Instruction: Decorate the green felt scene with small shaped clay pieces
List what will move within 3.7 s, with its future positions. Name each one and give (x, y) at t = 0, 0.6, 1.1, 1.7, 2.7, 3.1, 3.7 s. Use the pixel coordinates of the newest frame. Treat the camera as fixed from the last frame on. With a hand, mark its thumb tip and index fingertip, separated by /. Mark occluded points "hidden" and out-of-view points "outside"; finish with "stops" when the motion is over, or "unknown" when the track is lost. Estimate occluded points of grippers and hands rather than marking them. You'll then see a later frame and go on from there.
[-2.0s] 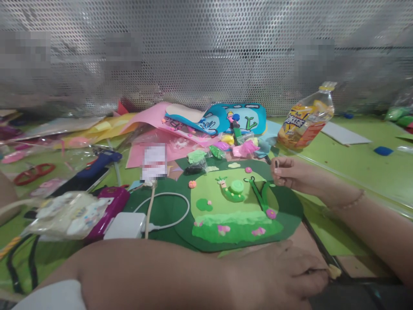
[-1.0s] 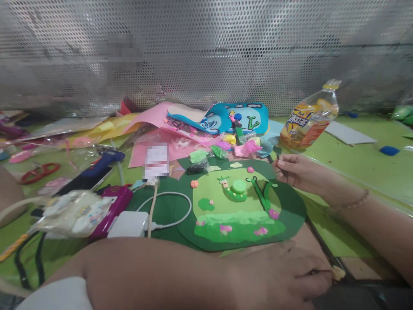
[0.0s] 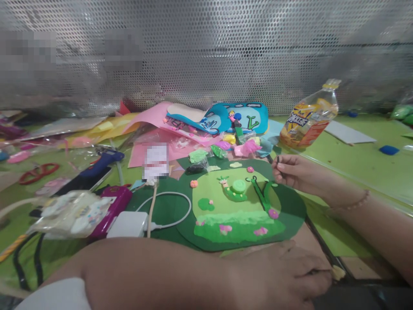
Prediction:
thin dark green clay strip: (277, 161) (273, 167) (268, 164) (271, 167) hidden hidden hidden
left hand: (308, 307)/(306, 305) (305, 306)/(304, 305) (306, 309)/(304, 306) (308, 309)/(304, 306) (308, 302)/(309, 298) (307, 298)/(310, 297) (309, 309)/(303, 305)
right hand: (275, 167)/(275, 167) (272, 165)/(266, 170) (270, 172)/(261, 167) (273, 172)/(272, 167) (270, 173)/(261, 168) (270, 170)/(261, 169) (271, 174)/(265, 167)

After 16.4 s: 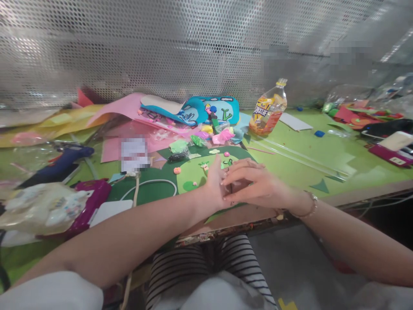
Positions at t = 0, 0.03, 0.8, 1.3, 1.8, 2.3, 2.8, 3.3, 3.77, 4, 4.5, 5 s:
left hand: (224, 151)/(256, 162) (224, 152)/(255, 162) (286, 241)/(278, 242) (272, 255)/(268, 254) (267, 252)/(264, 250) (267, 251)/(264, 250) (269, 252)/(266, 250) (276, 247)/(270, 245) (267, 202)/(245, 184) (264, 198)/(242, 182) (261, 196)/(240, 184) (259, 191)/(239, 184)
right hand: (234, 197)/(228, 204) (236, 197)/(230, 203) (233, 148)/(229, 143) (230, 157)/(226, 155) (236, 149)/(233, 148) (231, 149)/(229, 148) (227, 152)/(226, 152) stops

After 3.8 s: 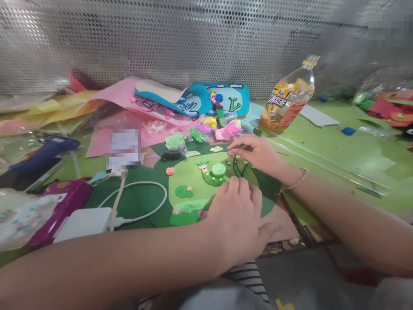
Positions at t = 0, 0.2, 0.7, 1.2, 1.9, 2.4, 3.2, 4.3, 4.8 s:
left hand: (279, 223)/(251, 194) (275, 217)/(247, 190) (271, 213)/(245, 192) (268, 206)/(244, 193) (269, 208)/(243, 191) stops
right hand: (230, 151)/(228, 151) (231, 151)/(229, 152) (232, 151)/(230, 152) (232, 151)/(229, 152) (230, 153)/(227, 154) (231, 155)/(226, 156) (233, 156)/(232, 159) (236, 165)/(230, 169) (234, 166)/(229, 168)

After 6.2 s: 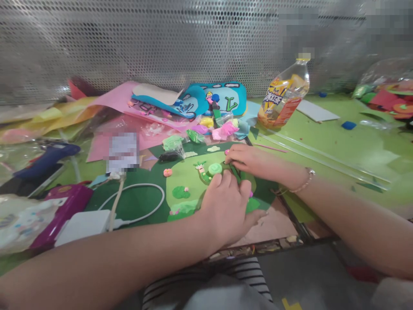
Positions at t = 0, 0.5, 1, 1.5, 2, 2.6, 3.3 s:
right hand: (232, 162)/(228, 167) (233, 164)/(231, 167) (232, 165)/(231, 169) (233, 164)/(231, 169) (233, 163)/(231, 168) (240, 162)/(230, 169) (240, 161)/(229, 167)

